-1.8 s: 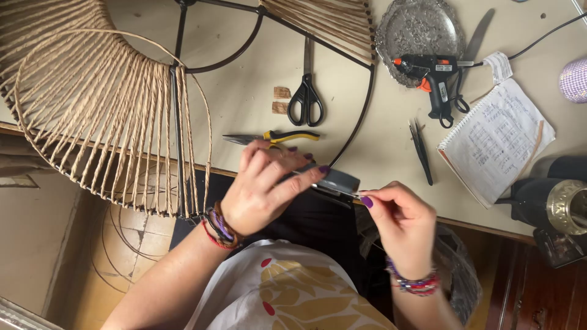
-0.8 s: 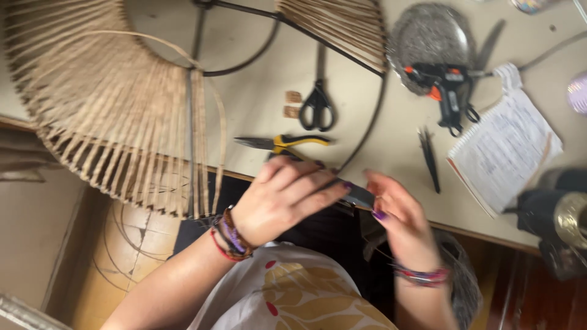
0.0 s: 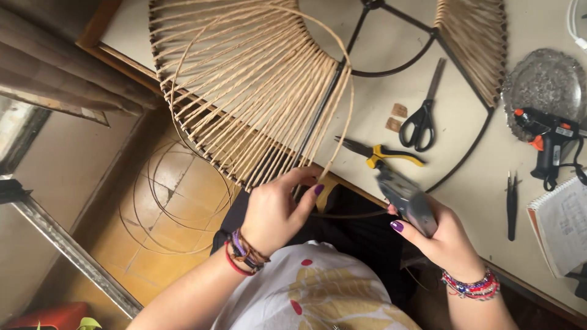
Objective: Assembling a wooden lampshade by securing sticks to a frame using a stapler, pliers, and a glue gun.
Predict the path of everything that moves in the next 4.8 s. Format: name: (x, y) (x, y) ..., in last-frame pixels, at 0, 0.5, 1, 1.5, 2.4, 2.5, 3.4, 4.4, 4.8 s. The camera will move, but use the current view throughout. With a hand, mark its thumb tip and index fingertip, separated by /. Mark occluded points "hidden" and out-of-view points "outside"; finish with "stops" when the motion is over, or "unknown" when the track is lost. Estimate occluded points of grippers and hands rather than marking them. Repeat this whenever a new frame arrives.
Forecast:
dark gray plier stapler: (406, 199) (370, 197) (363, 197) (366, 198) (394, 190) (390, 190) (464, 171) (467, 163) (467, 163)
left hand: (319, 187)/(319, 173) (316, 184)/(323, 181) (313, 181)/(320, 178) (313, 180)/(319, 178) (322, 182)/(332, 175) (323, 181)/(330, 176) (331, 178)/(332, 175) (329, 179)/(339, 170) (328, 177)/(336, 169)
right hand: (395, 222)/(392, 209) (373, 213)/(377, 190) (369, 210)/(369, 188) (373, 206)/(377, 199) (390, 209)/(404, 183) (387, 208)/(401, 183) (449, 189)/(493, 181) (349, 184)/(346, 167) (348, 186)/(345, 169)

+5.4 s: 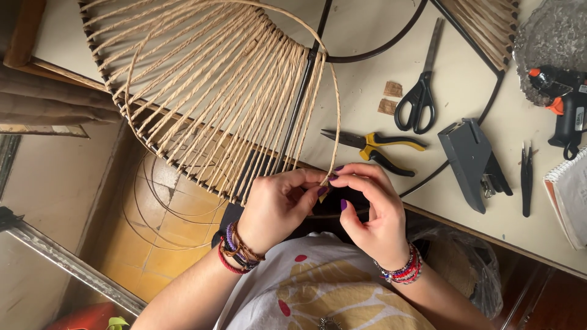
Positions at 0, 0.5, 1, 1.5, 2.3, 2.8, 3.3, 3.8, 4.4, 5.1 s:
loose strand of tan twisted paper cord: (337, 89) (336, 88) (336, 88) (336, 89) (343, 89) (342, 88) (343, 88) (341, 89) (339, 91) (321, 93)
left hand: (318, 189)/(326, 178) (317, 187)/(326, 178) (318, 188)/(326, 179) (318, 189)/(324, 182) (322, 182)/(328, 180) (322, 185)/(330, 183) (319, 194)/(326, 187) (320, 191)/(329, 190) (315, 193)/(323, 187) (320, 193)/(315, 189)
right hand: (344, 199)/(334, 182) (340, 196)/(330, 177) (344, 198)/(332, 179) (338, 184)/(338, 182) (341, 177)/(341, 184) (342, 185)/(340, 187) (337, 190)/(335, 190) (335, 184)/(335, 186) (334, 198)/(332, 199) (457, 187)/(504, 169)

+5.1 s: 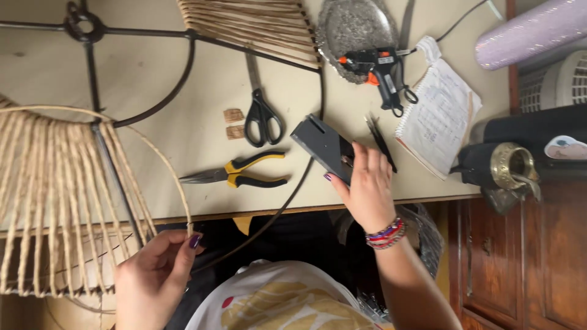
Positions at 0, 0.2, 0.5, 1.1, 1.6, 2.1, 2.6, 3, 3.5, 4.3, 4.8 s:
dark gray plier stapler: (326, 148) (320, 158) (280, 196) (248, 233) (235, 236) (242, 234) (240, 233) (262, 218) (299, 164) (307, 141) (299, 144)
loose strand of tan twisted paper cord: (154, 148) (160, 146) (157, 144) (146, 146) (137, 149) (141, 147) (140, 147) (147, 145) (162, 143) (168, 137) (156, 139)
left hand: (194, 242)/(194, 239) (191, 246)/(202, 234) (178, 253)/(193, 241) (157, 264)/(172, 263) (145, 266)/(163, 265) (151, 264)/(164, 263) (149, 261)/(164, 263) (162, 259)/(170, 240) (181, 252)/(187, 243) (193, 239)/(197, 224) (187, 243)/(193, 228)
right hand: (330, 175)/(356, 144) (339, 179)/(326, 192) (284, 244)/(261, 219) (261, 246)/(254, 217) (243, 250)/(240, 222) (248, 252)/(246, 219) (249, 249)/(243, 215) (266, 236)/(266, 203) (305, 187)/(317, 153) (307, 162)/(333, 129) (194, 236)/(185, 221)

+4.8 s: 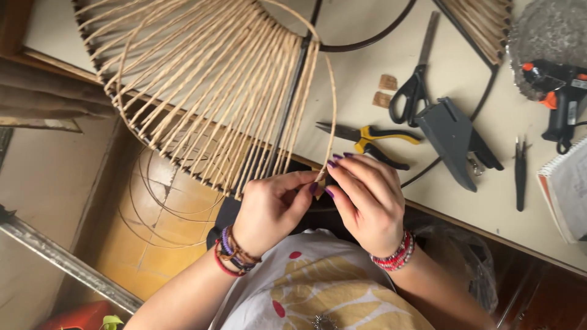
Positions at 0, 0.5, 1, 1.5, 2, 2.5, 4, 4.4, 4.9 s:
dark gray plier stapler: (456, 141) (456, 141) (456, 141) (456, 141) (456, 141) (456, 141) (448, 150) (418, 179) (355, 199)
loose strand of tan twisted paper cord: (332, 81) (326, 81) (330, 82) (332, 81) (334, 81) (332, 81) (320, 86) (332, 80) (324, 79)
left hand: (310, 188)/(320, 177) (310, 186)/(319, 178) (307, 188)/(316, 180) (309, 187)/(319, 180) (309, 183)/(318, 176) (307, 185)/(313, 182) (308, 183)/(312, 181) (305, 189)/(310, 186) (290, 185)/(297, 191)
right hand: (326, 185)/(327, 168) (321, 177)/(319, 164) (330, 177)/(329, 169) (323, 180)/(328, 173) (322, 184)/(327, 186) (324, 174)/(322, 175) (444, 183)/(470, 156) (393, 214)/(373, 188) (366, 212)/(363, 187)

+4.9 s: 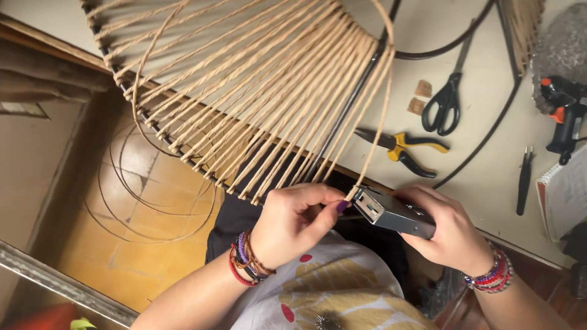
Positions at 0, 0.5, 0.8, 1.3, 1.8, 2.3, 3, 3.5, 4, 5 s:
dark gray plier stapler: (393, 213) (389, 211) (390, 211) (387, 209) (406, 206) (475, 170) (498, 157) stops
left hand: (342, 204)/(346, 208) (339, 204)/(341, 206) (338, 205)/(341, 204) (338, 203)/(342, 205) (340, 205)/(354, 183) (351, 200)/(354, 192) (359, 201)/(364, 190) (362, 199)/(369, 188) (364, 199)/(369, 188) (353, 195)/(364, 179)
right hand: (398, 224)/(394, 198) (391, 221)/(389, 197) (387, 227)/(391, 194) (391, 213)/(397, 203) (406, 219)/(411, 187) (450, 192)/(495, 172) (475, 195)/(491, 175) (397, 201)/(388, 188) (383, 202)/(382, 191) (366, 190)/(364, 194)

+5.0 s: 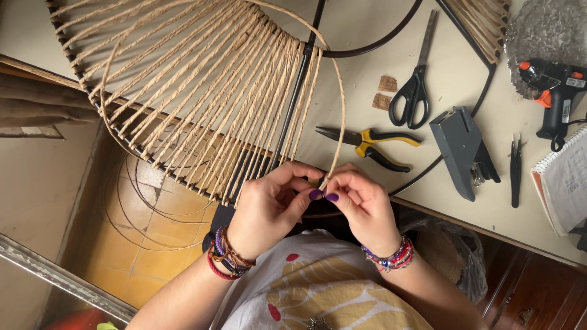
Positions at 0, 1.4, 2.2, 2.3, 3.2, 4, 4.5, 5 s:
dark gray plier stapler: (463, 150) (411, 203) (353, 205) (353, 206) (358, 207) (374, 200) (427, 166) (452, 147)
loose strand of tan twisted paper cord: (341, 86) (332, 86) (321, 81) (319, 82) (317, 90) (323, 89) (327, 87) (331, 85)
left hand: (310, 194)/(319, 178) (298, 202)/(306, 200) (280, 198)/(287, 198) (280, 197)/(286, 196) (281, 196)/(284, 195) (284, 197)/(289, 196) (303, 193)/(311, 181) (310, 192)/(320, 178)
right hand: (327, 189)/(327, 193) (389, 239)/(366, 220) (350, 218)/(347, 190) (348, 216)/(346, 191) (355, 214)/(355, 200) (375, 212)/(373, 181) (406, 191)/(445, 159) (434, 167)/(481, 142)

